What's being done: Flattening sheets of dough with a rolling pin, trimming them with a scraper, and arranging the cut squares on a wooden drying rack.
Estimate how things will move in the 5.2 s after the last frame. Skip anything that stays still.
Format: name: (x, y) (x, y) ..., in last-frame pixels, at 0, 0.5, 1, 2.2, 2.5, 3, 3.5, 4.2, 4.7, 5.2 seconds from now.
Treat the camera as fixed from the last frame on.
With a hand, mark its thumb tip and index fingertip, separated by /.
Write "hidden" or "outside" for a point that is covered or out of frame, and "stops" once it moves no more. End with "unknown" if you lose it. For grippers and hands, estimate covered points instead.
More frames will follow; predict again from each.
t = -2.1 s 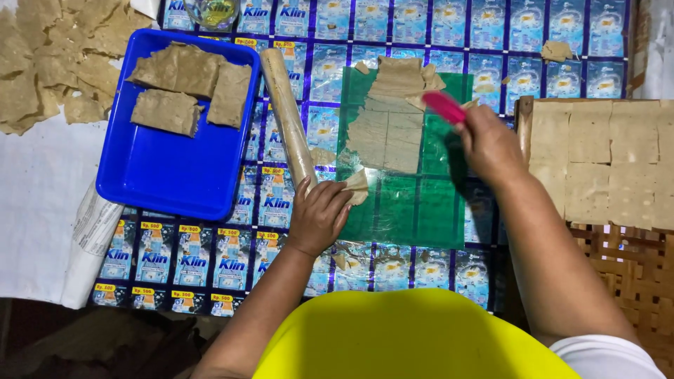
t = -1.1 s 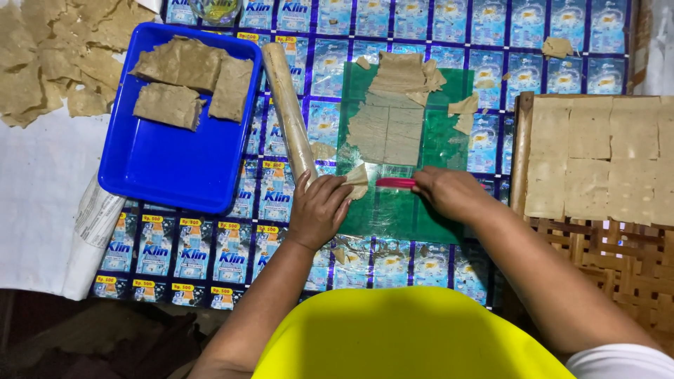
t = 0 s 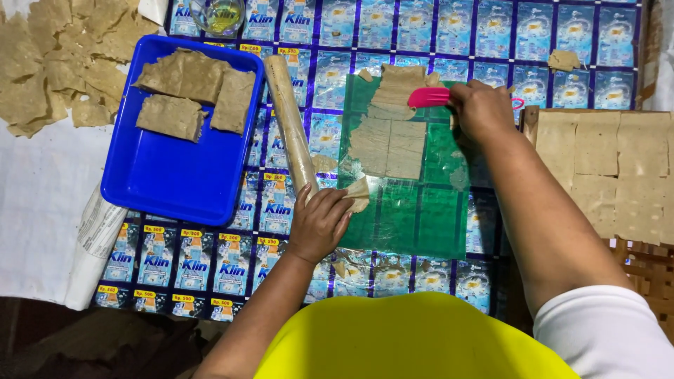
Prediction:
pink plastic scraper: (436, 98) (449, 131) (423, 149) (464, 150) (464, 150) (464, 150) (464, 150) (464, 150) (464, 147) (412, 194)
cut dough square: (405, 149) (405, 149) (414, 157) (474, 203) (563, 248) outside outside outside stops
folded dough scrap: (358, 195) (361, 195) hidden (357, 188) (357, 188) (357, 188) (357, 188) (357, 188) (357, 188) (371, 185)
left hand: (351, 211)/(353, 201) (355, 191)/(370, 176) (368, 134)/(391, 140) (417, 154)/(448, 174) (473, 190)/(483, 192) (490, 221)/(495, 199) (494, 221)/(497, 199) (490, 220)/(494, 198) (452, 225)/(461, 203) (368, 205)/(364, 185)
right hand: (453, 103)/(455, 101) (453, 143)/(459, 147) (434, 171)/(433, 165) (548, 202)/(506, 194) (613, 243)/(584, 231) outside outside outside (471, 187)/(475, 167) (435, 203)/(427, 192)

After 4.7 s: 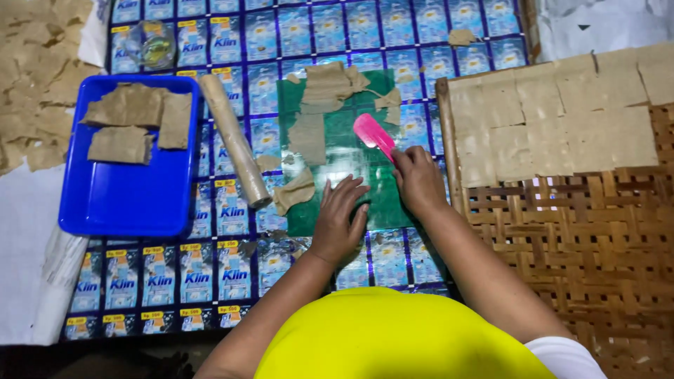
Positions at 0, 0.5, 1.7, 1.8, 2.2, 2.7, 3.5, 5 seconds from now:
pink plastic scraper: (380, 138) (334, 187) (355, 58) (350, 59) (376, 104) (411, 126) (377, 138) (330, 223)
ragged dough sheet: (318, 107) (318, 107) (336, 84) (335, 85) (330, 103) (342, 106) (331, 104) (303, 90)
folded dough scrap: (294, 192) (302, 187) (340, 136) (340, 136) (340, 136) (350, 136) hidden hidden
left hand: (368, 207)/(371, 186) (300, 206)/(293, 187) (312, 69)/(313, 51) (318, 72)/(315, 52) (316, 123)/(320, 107) (360, 143)/(346, 98) (360, 132)/(363, 104) (272, 156)/(237, 125)
right hand: (395, 173)/(394, 155) (356, 191)/(350, 184) (377, 66)/(377, 67) (374, 66)/(373, 69) (396, 124)/(389, 113) (414, 162)/(417, 139) (381, 173)/(380, 154) (371, 142)/(365, 128)

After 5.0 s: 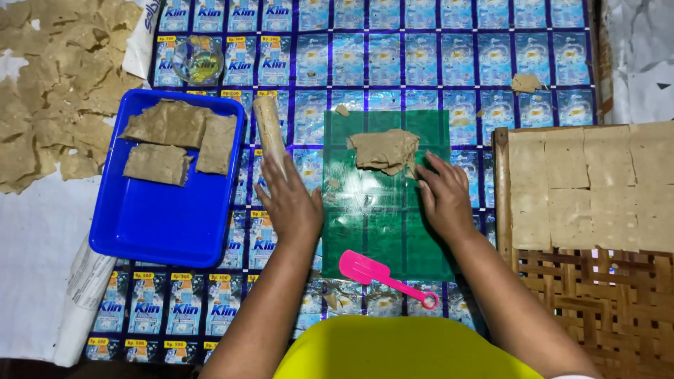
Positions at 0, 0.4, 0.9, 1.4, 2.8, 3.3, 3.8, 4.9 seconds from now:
wooden rolling pin: (274, 153) (353, 183) (382, 141) (383, 153) (380, 127) (376, 172) (378, 186) (372, 150)
left hand: (316, 187)/(285, 154) (341, 212)/(342, 169) (364, 137)/(350, 136) (352, 141)/(348, 134) (348, 108)/(338, 82) (355, 157)/(348, 130) (359, 191)/(348, 162) (345, 149)/(339, 121)
right hand: (421, 183)/(416, 168) (400, 159)/(402, 130) (413, 130)/(425, 140) (417, 143)/(425, 131) (405, 106)/(414, 82) (409, 157)/(420, 129) (408, 192)/(428, 155) (401, 142)/(414, 116)

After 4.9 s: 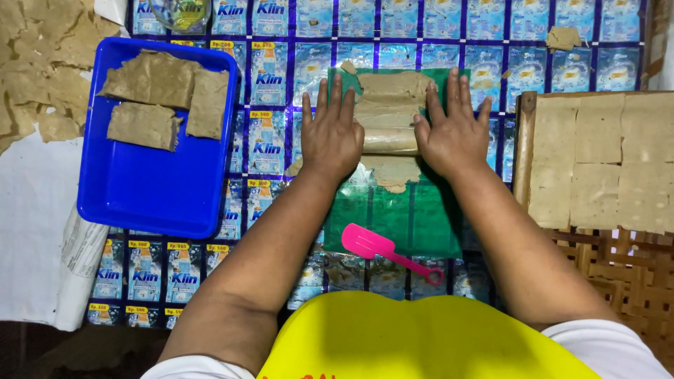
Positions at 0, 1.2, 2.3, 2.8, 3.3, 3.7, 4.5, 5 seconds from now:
wooden rolling pin: (390, 141) (391, 149) (391, 146) (395, 164) (392, 189) (390, 227) (389, 139) (388, 183)
left hand: (354, 122)/(347, 89) (366, 135)/(351, 103) (356, 135)/(349, 102) (346, 128)/(336, 84) (352, 174)/(349, 141) (343, 249)/(347, 217) (357, 109)/(345, 85) (351, 180)/(347, 145)
right hand: (418, 116)/(434, 84) (416, 134)/(443, 98) (416, 133)/(434, 98) (432, 114)/(453, 81) (428, 172)/(436, 139) (430, 241)/(439, 210) (424, 111)/(443, 84) (412, 192)/(445, 155)

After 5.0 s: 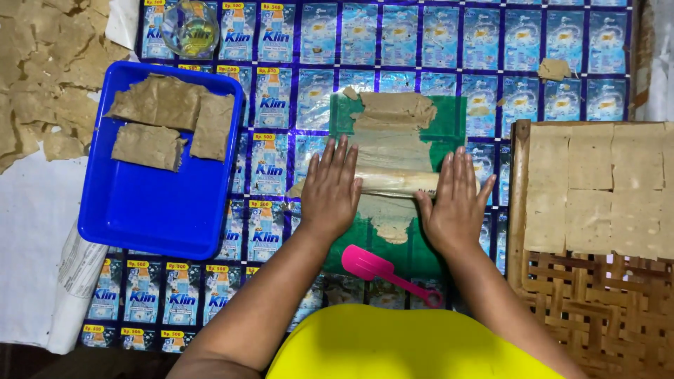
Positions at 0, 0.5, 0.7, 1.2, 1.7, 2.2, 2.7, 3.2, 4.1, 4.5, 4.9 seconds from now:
wooden rolling pin: (394, 182) (393, 129) (395, 143) (395, 173) (395, 118) (401, 149) (397, 167) (395, 200) (393, 206) (398, 168) (395, 214)
left hand: (359, 179)/(356, 147) (359, 84)/(349, 56) (362, 119)/(353, 90) (364, 176)/(353, 143) (356, 87)/(346, 46) (366, 116)/(347, 78) (354, 136)/(348, 98) (358, 195)/(353, 164) (359, 211)/(349, 178) (371, 137)/(355, 112) (362, 220)/(356, 186)
right hand: (417, 191)/(448, 157) (421, 82)/(439, 56) (422, 120)/(441, 88) (416, 184)/(448, 147) (419, 79)/(441, 45) (438, 116)/(458, 85) (429, 131)/(445, 102) (425, 200)/(443, 167) (417, 214)/(444, 179) (430, 139)/(453, 113) (418, 223)/(449, 190)

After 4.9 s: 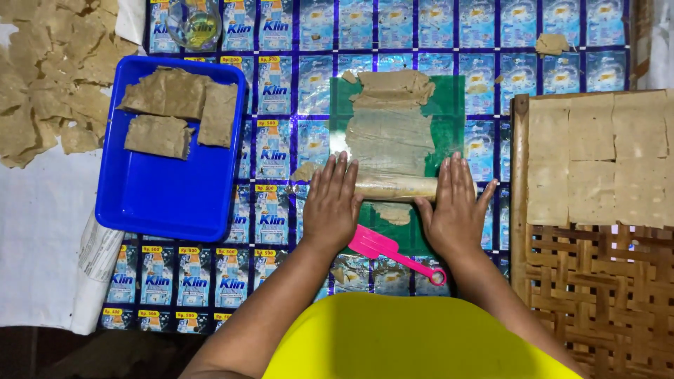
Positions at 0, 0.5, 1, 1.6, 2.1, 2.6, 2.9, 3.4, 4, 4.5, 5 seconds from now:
pink plastic scraper: (388, 249) (388, 249) (377, 247) (420, 196) (480, 110) (449, 100) (432, 98) (390, 102) (447, 147) (447, 163) (420, 165)
wooden rolling pin: (394, 187) (393, 123) (396, 159) (299, 105) (277, 111) (278, 110) (278, 108) (279, 110) stops
left hand: (363, 195)/(355, 162) (362, 62)/(340, 35) (382, 167)/(359, 124) (308, 164)/(289, 145) (300, 167)/(276, 143) (301, 165)/(278, 143) (301, 164)/(278, 141) (302, 166)/(280, 143) stops
right hand: (416, 196)/(445, 161) (428, 54)/(448, 26) (378, 279)/(390, 258) (431, 215)/(432, 209) (487, 118)/(493, 114) (462, 104)/(464, 103) (444, 106)/(446, 100) (403, 109)/(401, 104) (460, 155)/(461, 152) (460, 169)/(461, 169) (432, 172)/(434, 174)

